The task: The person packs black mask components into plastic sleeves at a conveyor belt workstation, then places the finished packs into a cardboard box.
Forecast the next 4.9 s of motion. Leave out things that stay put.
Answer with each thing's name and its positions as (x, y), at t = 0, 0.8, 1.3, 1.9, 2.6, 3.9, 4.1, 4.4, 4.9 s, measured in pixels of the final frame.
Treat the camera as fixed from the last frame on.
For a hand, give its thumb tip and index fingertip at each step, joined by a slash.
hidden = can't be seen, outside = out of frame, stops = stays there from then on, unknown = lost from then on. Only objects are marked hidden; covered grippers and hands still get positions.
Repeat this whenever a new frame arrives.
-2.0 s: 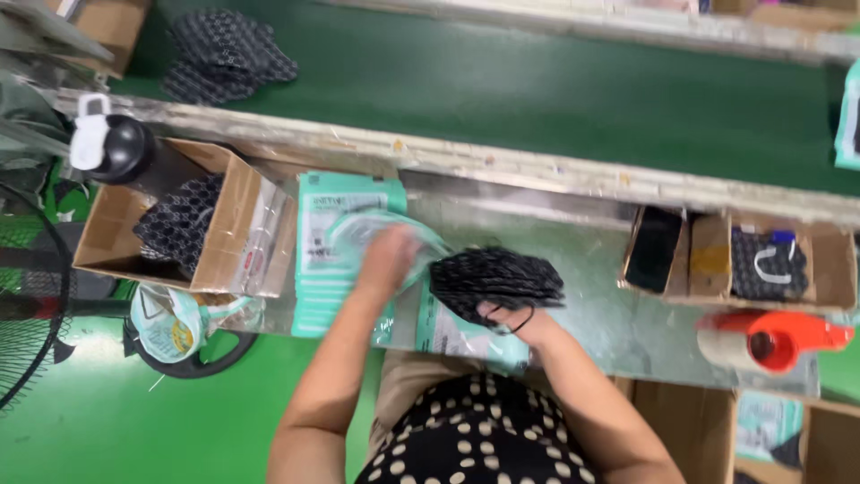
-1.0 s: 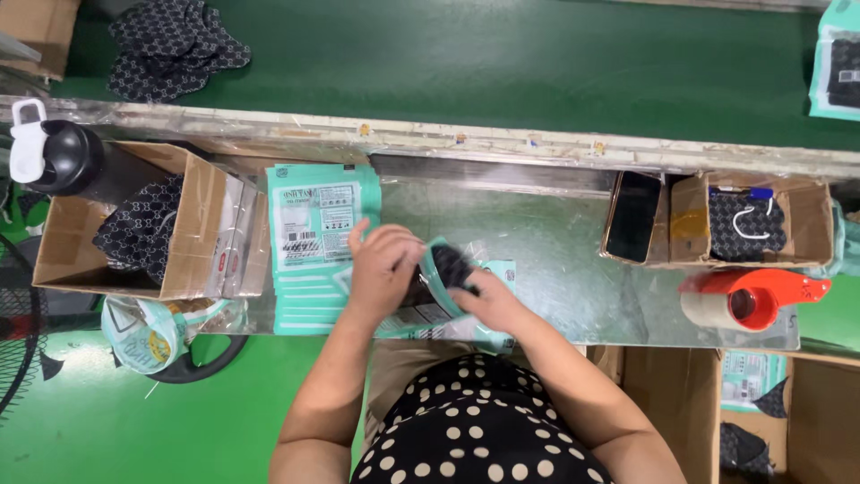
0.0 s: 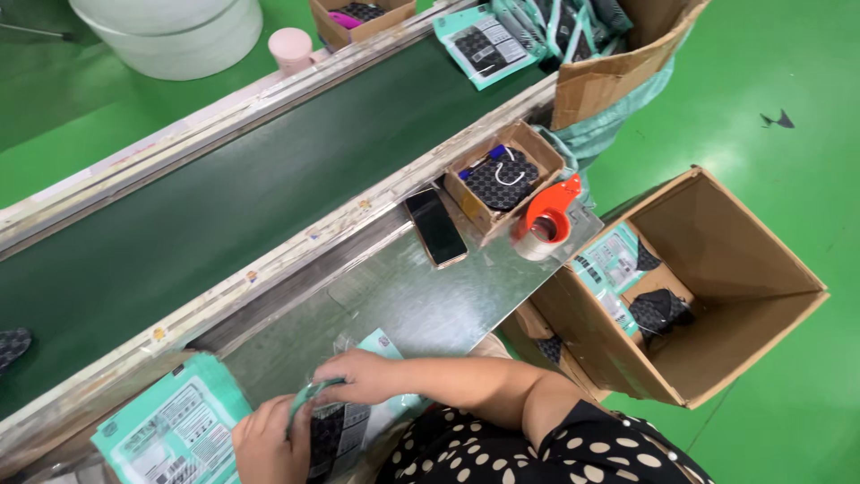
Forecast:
stack of black masks: (331, 433) (315, 441) hidden hidden hidden hidden hidden hidden hidden
stack of black masks: (11, 347) (11, 347) (11, 347) (11, 347) (115, 296) (333, 385) (331, 384) (327, 392) (352, 376)
teal plastic sleeve: (175, 433) (175, 433) (175, 433) (175, 433) (175, 433) (175, 433) (175, 433) (175, 433) (187, 478)
left hand: (308, 407)/(300, 399) (282, 421)/(273, 418) (284, 413)/(271, 401) (205, 370)/(166, 358) (154, 324)/(148, 305) (305, 435)/(246, 377) (335, 412)/(295, 364) (327, 406)/(308, 376) (168, 441)/(149, 439)
right hand: (324, 409)/(316, 398) (349, 398)/(354, 383) (383, 235)/(380, 228) (341, 373)/(339, 367) (340, 363)/(333, 345) (356, 383)/(335, 340) (357, 393)/(343, 336) (358, 410)/(340, 336) (373, 383)/(359, 370)

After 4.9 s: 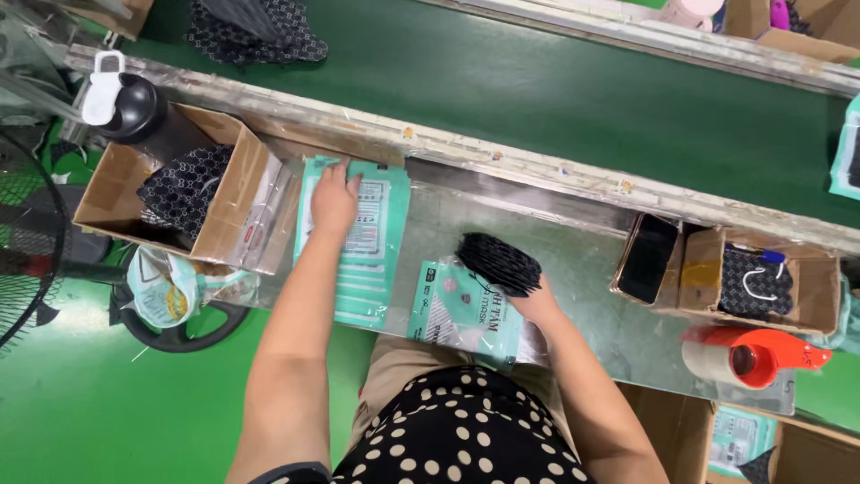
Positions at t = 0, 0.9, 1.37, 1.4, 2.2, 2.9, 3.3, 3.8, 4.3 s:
stack of black masks: (499, 263) (535, 235) (514, 248) (515, 242) (464, 284) (465, 278) (462, 273) hidden hidden
teal plastic sleeve: (357, 212) (436, 204) (446, 227) (438, 222) (478, 283) (491, 281) (482, 272) hidden hidden
stack of black masks: (255, 30) (255, 30) (255, 30) (255, 30) (255, 30) (255, 30) (255, 30) (255, 30) (361, 36)
left hand: (359, 179)/(350, 165) (456, 235)/(460, 217) (465, 264)/(484, 252) (468, 258)/(482, 243) (476, 238)/(476, 232) (469, 245)/(466, 237) (454, 222)/(453, 216) (398, 111)/(367, 68) (374, 79)/(364, 56)
right hand: (496, 283)/(496, 265) (507, 258)/(512, 241) (484, 261)/(485, 243) (483, 260)/(484, 243) (456, 270)/(456, 263) (484, 255)/(494, 254) (507, 257)/(514, 258) (551, 250)/(559, 233) (501, 272)/(507, 252)

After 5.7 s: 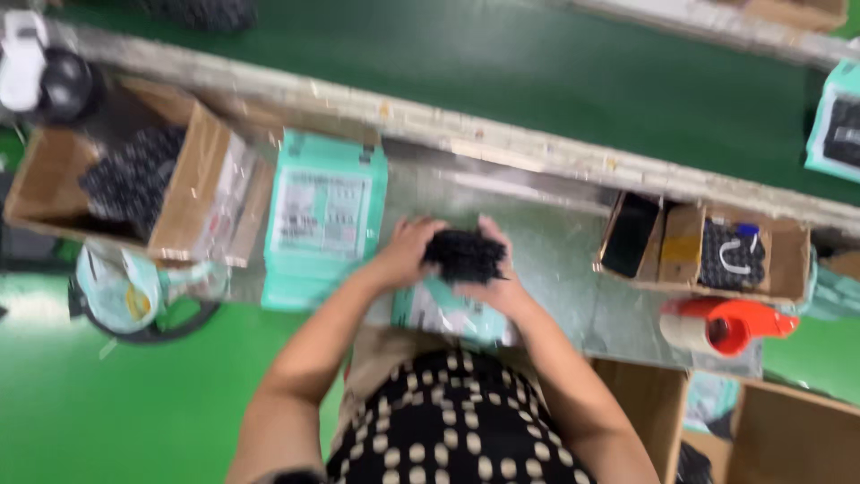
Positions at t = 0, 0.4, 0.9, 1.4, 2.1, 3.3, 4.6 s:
stack of black masks: (464, 255) (472, 257) (478, 252) (487, 246) (425, 280) (418, 298) hidden
teal plastic sleeve: (327, 202) (333, 207) (369, 213) (410, 248) (433, 274) (413, 303) hidden
stack of black masks: (202, 11) (202, 11) (202, 11) (202, 11) (202, 11) (202, 11) (295, 6)
left hand: (436, 265)/(447, 225) (343, 176)/(341, 162) (403, 230)/(404, 222) (431, 244)/(417, 214) (434, 239)/(431, 235) (436, 270)/(421, 262) (370, 59)/outside
right hand: (460, 284)/(491, 226) (468, 272)/(467, 256) (467, 268)/(471, 248) (454, 273)/(454, 254) (447, 290)/(447, 274) (470, 280)/(469, 272) (498, 245)/(500, 230)

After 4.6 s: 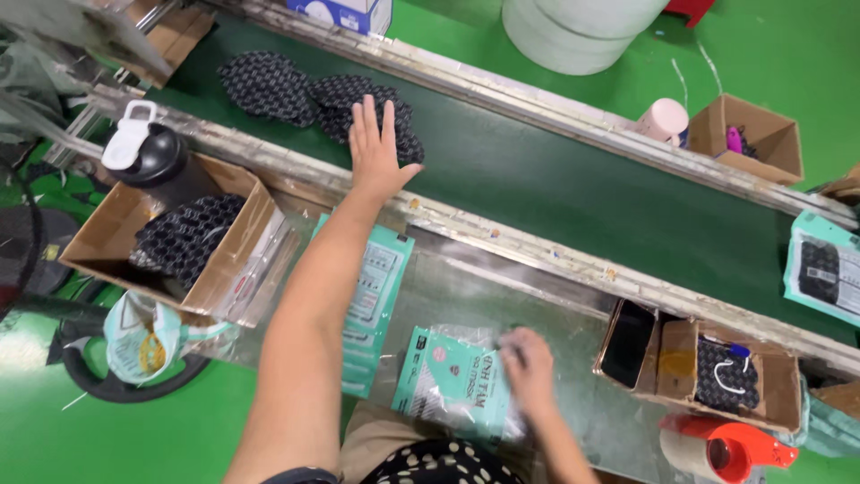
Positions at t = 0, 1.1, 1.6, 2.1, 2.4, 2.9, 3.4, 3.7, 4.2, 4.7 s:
stack of black masks: (365, 118) (501, 347) (494, 350) (511, 350) (534, 322) (500, 372) (482, 364) (474, 398) (476, 370) hidden
teal plastic sleeve: (370, 276) (370, 276) (357, 261) (364, 266) (444, 278) (449, 358) (464, 351) (459, 387) (466, 363) hidden
stack of black masks: (266, 86) (266, 86) (266, 86) (266, 86) (266, 86) (266, 86) (266, 86) (266, 86) (266, 86) (370, 118)
left hand: (418, 165)/(388, 105) (456, 372)/(466, 300) (389, 240)/(388, 224) (392, 258)/(384, 246) (435, 332)/(442, 323) (454, 323)/(451, 320) (466, 324)/(465, 323) (471, 346)/(468, 338) (459, 321)/(456, 319) (414, 164)/(383, 115)
right hand: (512, 351)/(516, 336) (471, 378)/(517, 318) (468, 352)/(474, 323) (480, 354)/(489, 333) (483, 331)/(480, 326) (451, 369)/(447, 348) (452, 370)/(453, 357) (480, 356)/(489, 331) (496, 352)/(505, 350) (519, 347)/(527, 322)

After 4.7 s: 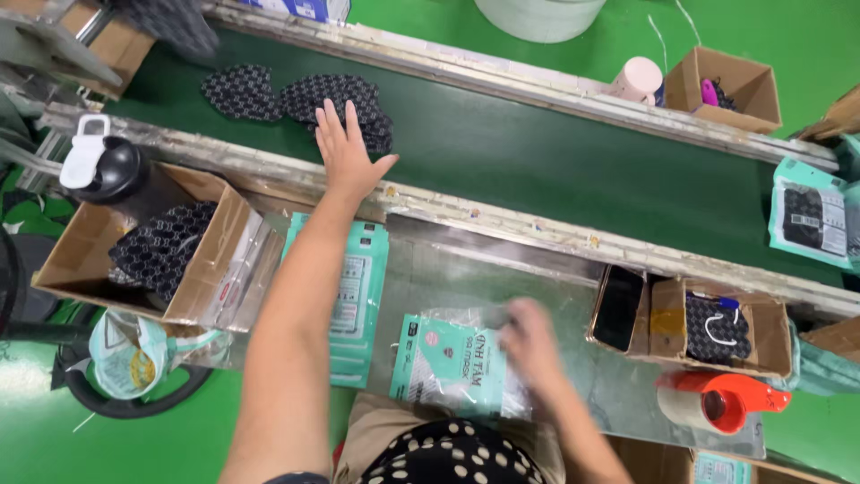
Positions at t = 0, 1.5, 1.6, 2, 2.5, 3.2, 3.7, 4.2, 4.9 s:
stack of black masks: (339, 112) (490, 350) (483, 344) (486, 341) (495, 339) (446, 389) (454, 388) (440, 395) hidden
teal plastic sleeve: (343, 280) (343, 280) (343, 280) (329, 288) (419, 318) (442, 375) (458, 381) (447, 387) hidden
left hand: (389, 156)/(350, 108) (393, 296)/(404, 281) (361, 261)/(365, 249) (369, 265)/(356, 257) (440, 352)/(452, 345) (458, 339)/(457, 334) (458, 354)/(452, 346) (455, 358)/(446, 352) (166, 195)/(72, 210)
right hand: (514, 331)/(520, 305) (484, 359)/(476, 342) (489, 359)/(480, 342) (483, 354)/(482, 334) (471, 340)/(471, 330) (448, 380)/(442, 366) (468, 365)/(468, 338) (467, 363)/(466, 355) (671, 328)/(665, 331)

